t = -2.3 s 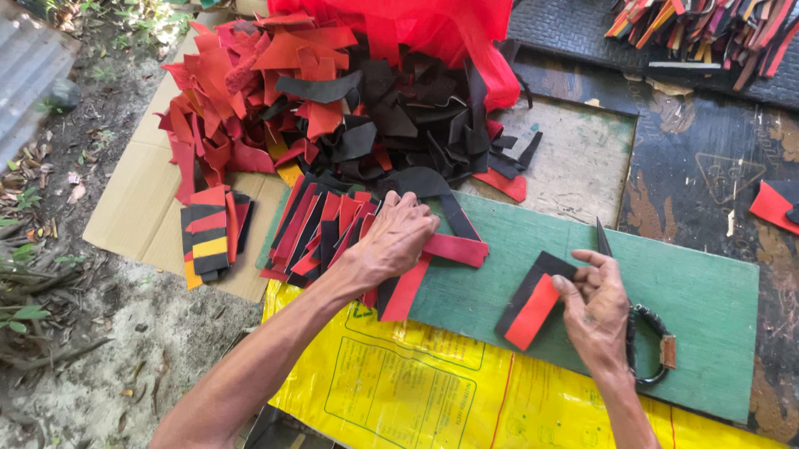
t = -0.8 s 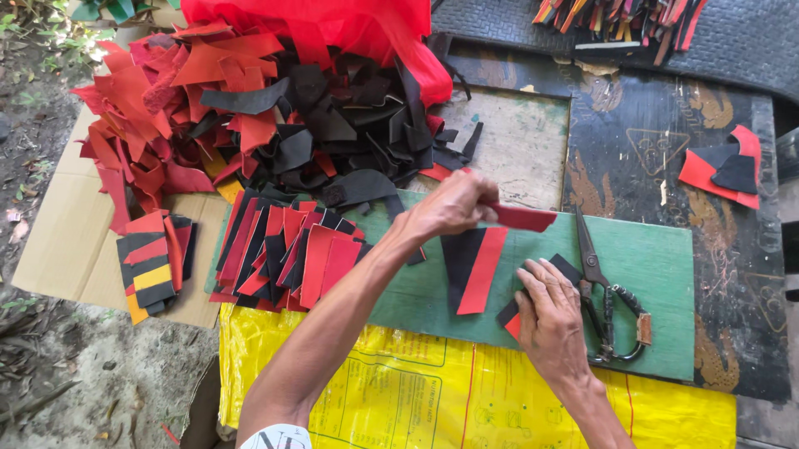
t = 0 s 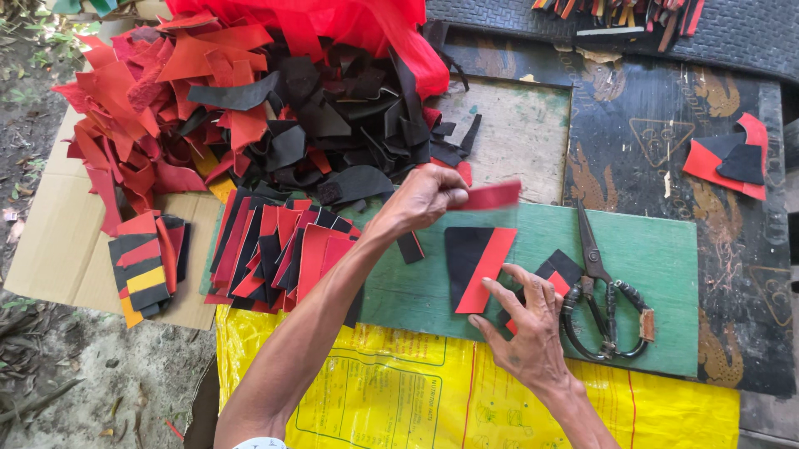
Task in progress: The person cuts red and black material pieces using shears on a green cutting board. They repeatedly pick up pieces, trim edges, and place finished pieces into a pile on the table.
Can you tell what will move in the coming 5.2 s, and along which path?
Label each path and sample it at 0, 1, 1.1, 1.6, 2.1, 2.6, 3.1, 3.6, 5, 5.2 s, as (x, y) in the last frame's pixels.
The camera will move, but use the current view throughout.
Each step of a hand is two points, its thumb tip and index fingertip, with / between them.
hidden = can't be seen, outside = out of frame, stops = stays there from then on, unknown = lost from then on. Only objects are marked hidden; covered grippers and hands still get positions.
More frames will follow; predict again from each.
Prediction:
crimson leather strip: (484, 197) (478, 201) (478, 202) (478, 200) (478, 200) (460, 202) (458, 201) (452, 197) (473, 199) (473, 199)
black and red tapered leather panel: (477, 268) (477, 268) (477, 268) (476, 261) (462, 253) (460, 250) (456, 247) stops
left hand: (464, 195)/(466, 191) (436, 208)/(443, 170) (434, 205)/(442, 167) (478, 320)/(471, 275) (456, 308)/(444, 265) (463, 292)/(443, 255) (461, 285)/(435, 249) (463, 289)/(434, 252) (381, 261)/(375, 242) (357, 202)/(350, 184)
right hand: (474, 323)/(486, 281) (519, 222)/(518, 199) (520, 221)/(519, 198) (518, 258)/(519, 237) (500, 237)/(495, 218) (486, 213)/(440, 204) (487, 207)/(436, 203) (486, 219)/(440, 204) (514, 300)/(503, 285) (515, 300)/(504, 286)

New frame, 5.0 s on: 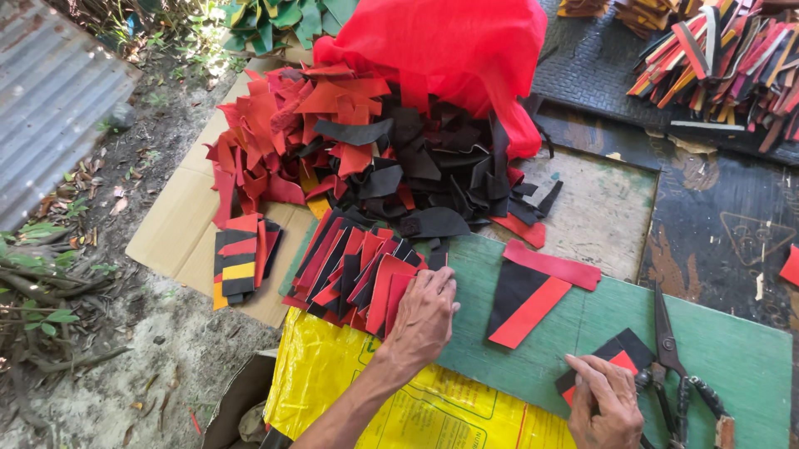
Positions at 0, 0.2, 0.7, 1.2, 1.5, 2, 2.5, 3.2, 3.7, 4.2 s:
long black leather scrap: hidden hidden hidden hidden hidden (495, 150) (466, 148) (466, 161) (494, 172) (494, 172)
left hand: (455, 304)/(452, 285) (449, 246)/(446, 229) (483, 170)/(468, 172) (475, 172)/(476, 165) (490, 195)/(500, 183) (500, 192)/(503, 188) (447, 122)/(440, 118) (438, 138)/(437, 130) (450, 194)/(462, 169) (402, 136)/(398, 115)

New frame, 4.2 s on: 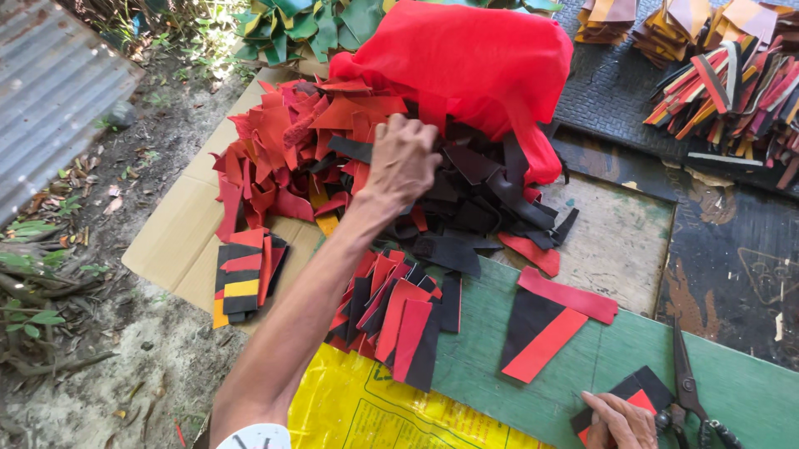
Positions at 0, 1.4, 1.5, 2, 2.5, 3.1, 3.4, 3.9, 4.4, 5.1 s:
black triangular leather scrap: hidden (479, 190) (480, 179) (510, 256) (511, 398) (511, 400) (509, 398) outside (503, 447) (510, 428)
left hand: (430, 155)/(428, 134) (479, 172)/(489, 135) (468, 171)/(482, 126) (491, 254)/(492, 230) (490, 384)/(490, 368) (490, 379)/(489, 370) (489, 376)/(487, 365) (478, 445)/(480, 440) (480, 425)/(483, 419) (519, 362)/(523, 334)
right hand: (599, 410)/(591, 396) (598, 413)/(591, 394) (600, 415)/(593, 395) (601, 413)/(596, 396) (594, 418)/(591, 398) (550, 398)/(533, 379) (554, 398)/(530, 378) (562, 391)/(534, 375) (557, 389)/(533, 375) (561, 386)/(541, 371)

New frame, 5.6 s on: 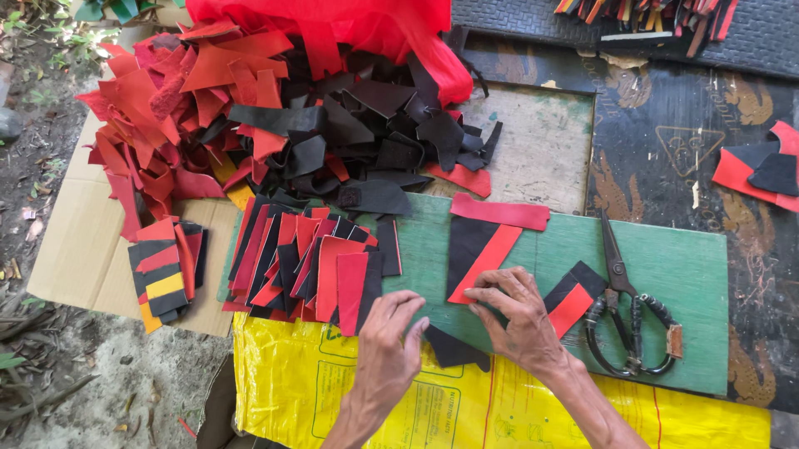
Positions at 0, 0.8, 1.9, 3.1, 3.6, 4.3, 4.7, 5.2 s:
orange-red tapered leather strip: (462, 178) (462, 178) (462, 178) (483, 187) (487, 156) (415, 253) (465, 313) (465, 309)
left hand: (421, 322)/(420, 301) (431, 332)/(430, 324) (439, 333)/(433, 318) (470, 184)/(481, 177) (472, 160)/(478, 159) (427, 268)/(428, 245) (478, 316)/(458, 270) (475, 311)/(458, 270)
right hand: (473, 308)/(470, 292) (479, 307)/(470, 294) (476, 313)/(480, 287) (481, 317)/(482, 293) (479, 316)/(480, 290) (487, 305)/(487, 281) (497, 216)/(487, 203) (497, 216)/(484, 203)

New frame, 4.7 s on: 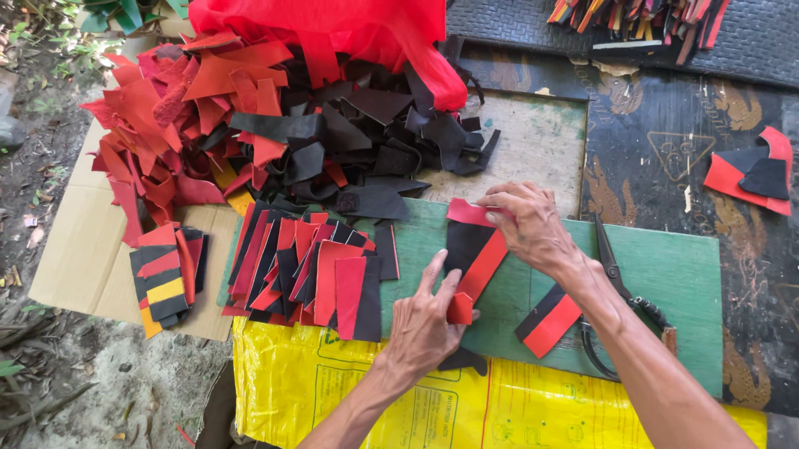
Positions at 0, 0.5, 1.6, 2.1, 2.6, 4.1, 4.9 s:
orange-red tapered leather strip: (461, 309) (461, 306) (409, 332) (451, 377) (460, 403) (443, 324) (388, 184)
left hand: (473, 313)/(454, 268) (470, 308)/(454, 267) (404, 326)/(395, 311) (427, 360)/(437, 361) (449, 415)/(454, 384) (428, 320)/(427, 306) (355, 204)/(351, 195)
right hand: (492, 215)/(482, 203) (492, 215)/(479, 203) (476, 362)/(478, 333) (480, 383)/(476, 352) (497, 374)/(494, 343) (481, 347)/(479, 325) (494, 362)/(494, 337)

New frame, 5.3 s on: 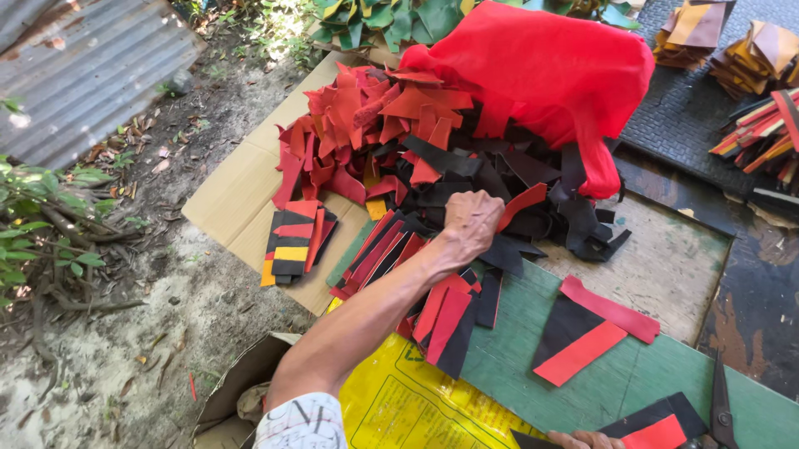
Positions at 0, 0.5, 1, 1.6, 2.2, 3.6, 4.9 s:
small red leather scrap: hidden hidden (495, 201) (512, 250) (487, 203) (370, 120) (370, 120)
left hand: (479, 224)/(482, 224) (482, 198)/(480, 189) (485, 200)/(486, 192) (501, 243)/(503, 228) (471, 197)/(471, 190) (450, 176)/(454, 147) (413, 171)/(418, 170)
right hand: (559, 428)/(553, 419) (549, 440)/(555, 422) outside/(558, 439) outside/(558, 436) (559, 436)/(569, 409) (445, 207)/(454, 183) (490, 202)/(481, 191)

